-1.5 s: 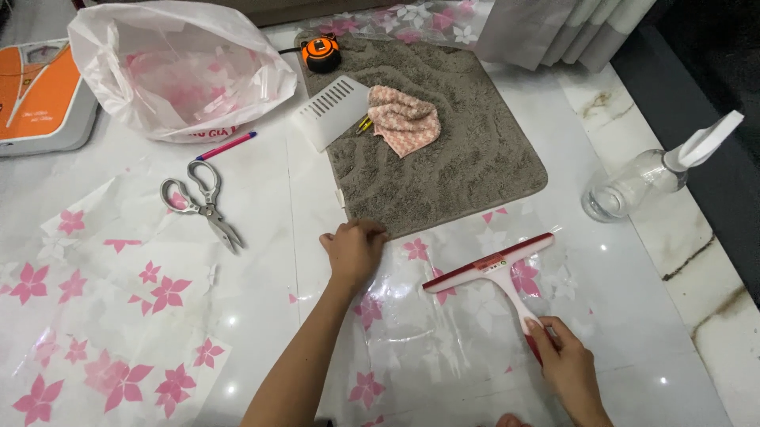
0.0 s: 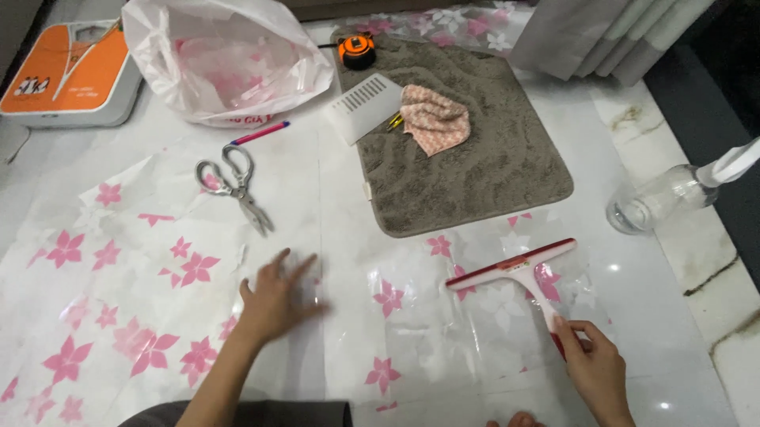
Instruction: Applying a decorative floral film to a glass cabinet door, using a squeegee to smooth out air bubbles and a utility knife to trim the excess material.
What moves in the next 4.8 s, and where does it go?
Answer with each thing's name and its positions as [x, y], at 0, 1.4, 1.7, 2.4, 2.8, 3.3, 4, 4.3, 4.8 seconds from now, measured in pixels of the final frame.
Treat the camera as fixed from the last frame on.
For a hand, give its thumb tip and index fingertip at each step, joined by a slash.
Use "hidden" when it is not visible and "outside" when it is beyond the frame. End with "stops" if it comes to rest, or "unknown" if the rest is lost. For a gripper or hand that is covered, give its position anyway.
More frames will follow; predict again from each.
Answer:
red and white squeegee: [526, 279] [409, 300] [497, 283] [423, 331] [526, 307] [427, 326] [364, 316] [352, 316] [355, 322]
left hand: [331, 311]/[313, 258] [324, 365]/[313, 280] [323, 365]/[312, 280] [321, 365]/[312, 279] [323, 366]/[313, 280] [326, 360]/[312, 278] [325, 361]/[309, 279] [326, 362]/[311, 279] [309, 370]/[305, 288]
right hand: [558, 324]/[557, 339] [419, 362]/[433, 346] [497, 336]/[502, 340] [456, 389]/[460, 377] [547, 369]/[553, 355] [481, 372]/[478, 338] [413, 317]/[400, 292] [402, 316]/[388, 292] [408, 319]/[394, 298]

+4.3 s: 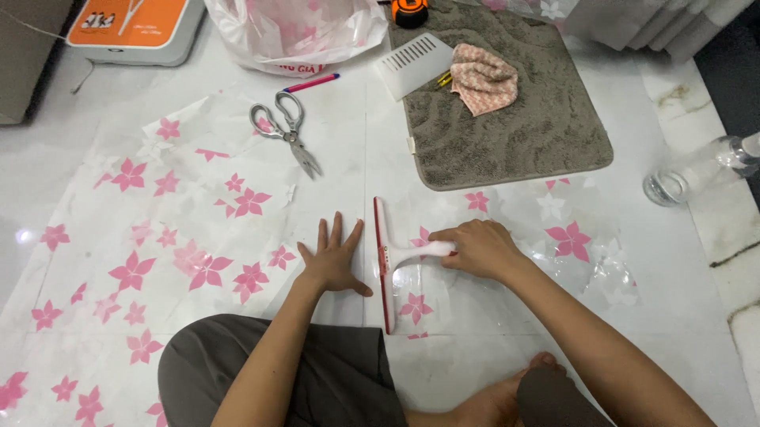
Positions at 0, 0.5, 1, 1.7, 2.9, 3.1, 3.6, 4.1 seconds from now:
red and white squeegee: [401, 255] [403, 262] [388, 261] [383, 263] [446, 263] [457, 260] [407, 278] [468, 262]
left hand: [371, 296]/[359, 223] [357, 300]/[355, 230] stops
right hand: [449, 257]/[436, 237] [454, 262]/[439, 244] [438, 258]/[422, 242] [431, 264]/[417, 246] [499, 289]/[489, 264] [508, 287]/[500, 262] [457, 292]/[443, 269] [517, 294]/[511, 269]

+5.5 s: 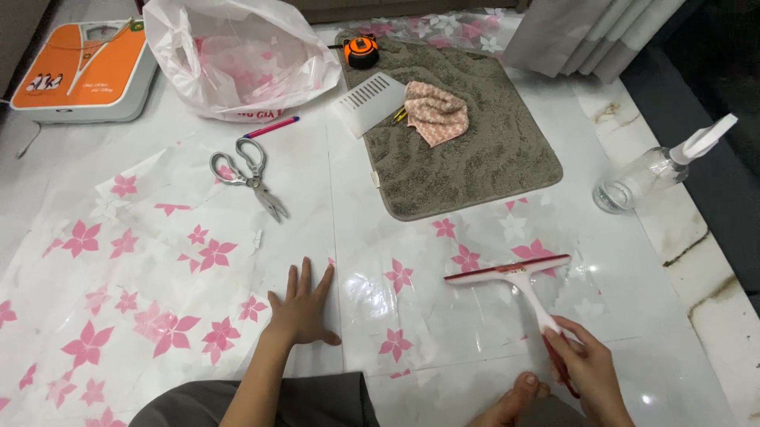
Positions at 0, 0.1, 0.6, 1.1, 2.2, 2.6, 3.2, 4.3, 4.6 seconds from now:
red and white squeegee: [521, 282] [523, 291] [525, 301] [504, 251] [522, 301] [556, 333] [579, 289] [491, 98] [485, 99]
pink patterned cloth: [436, 113] [436, 113] [436, 113] [436, 113] [436, 113] [436, 113] [436, 113] [436, 113] [459, 113]
left hand: [334, 347]/[329, 269] [335, 345]/[330, 267] [335, 347]/[330, 269] [334, 348]/[331, 270] [331, 346]/[326, 268] [334, 342]/[328, 267] [341, 278]/[339, 275] [317, 241]/[323, 245] [321, 244]/[325, 245]
right hand: [549, 335]/[548, 326] [548, 345]/[547, 336] [551, 363]/[539, 372] [527, 289]/[521, 312] [561, 354]/[554, 369] [597, 390]/[589, 397] [625, 353]/[617, 363] [447, 108]/[461, 80] [483, 81]/[475, 75]

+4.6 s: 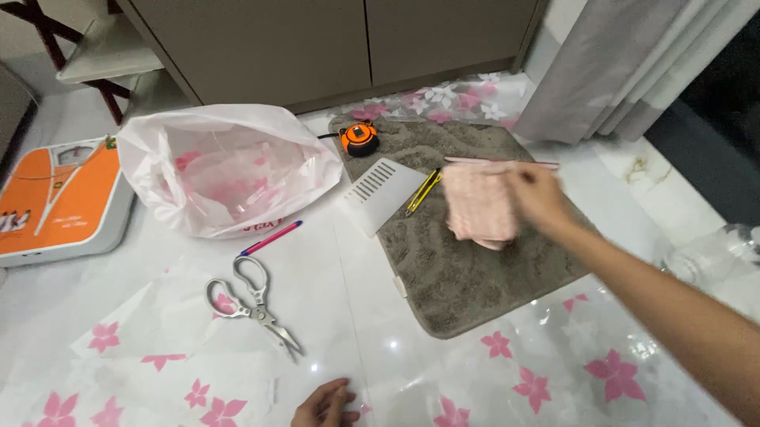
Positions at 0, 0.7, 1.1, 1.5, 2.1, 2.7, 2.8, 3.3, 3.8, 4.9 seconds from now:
pink patterned cloth: [481, 204] [394, 394] [404, 363] outside outside [635, 419] [672, 425] outside outside [721, 334]
left hand: [340, 392]/[345, 387] [353, 417]/[349, 384] [360, 419]/[353, 389] [359, 421]/[353, 385] [359, 426]/[353, 391] outside outside [363, 344]/[337, 294] outside/[394, 426] outside/[392, 425]
right hand: [511, 177]/[498, 169] outside/[359, 397] [415, 372]/[400, 383] outside outside [678, 426]/[637, 398] outside outside outside [729, 370]/[726, 333]

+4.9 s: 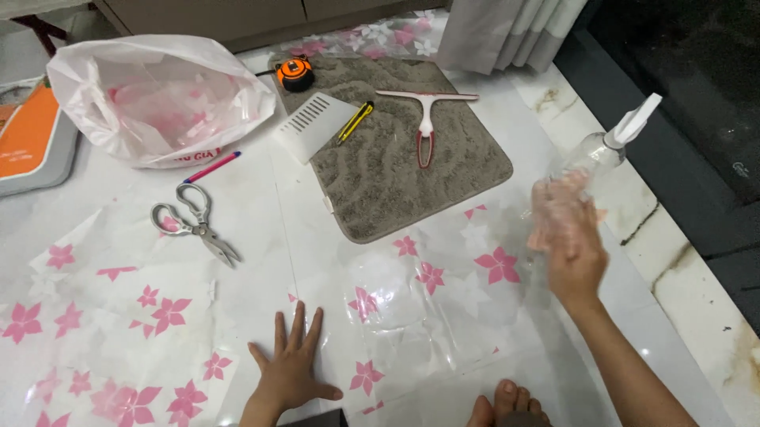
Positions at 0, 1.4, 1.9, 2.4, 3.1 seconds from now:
pink patterned cloth: [560, 211] [399, 139] stops
left hand: [337, 400]/[319, 313] [305, 322]/[291, 295] [307, 327]/[291, 295] [304, 324]/[301, 320] [354, 367]/[356, 364]
right hand: [561, 235]/[558, 206] [410, 260]/[404, 245] [442, 309]/[430, 309] [673, 332]/[712, 335] [324, 382]/[358, 341]

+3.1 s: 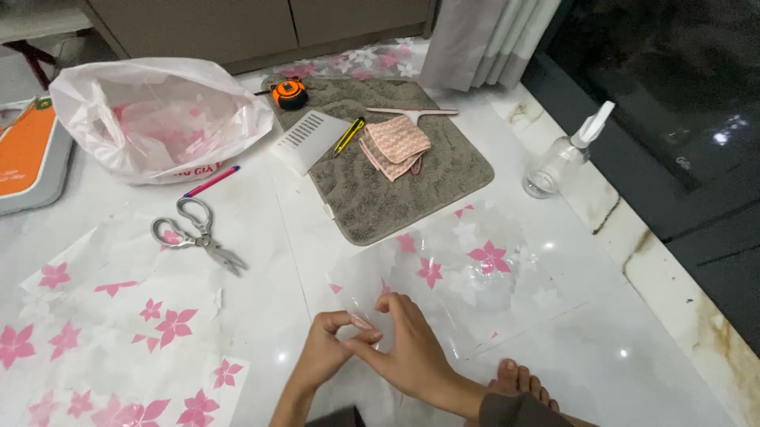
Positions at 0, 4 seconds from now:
small sheet of floral film: [437, 292] outside
left hand: [372, 339]/[374, 336] outside

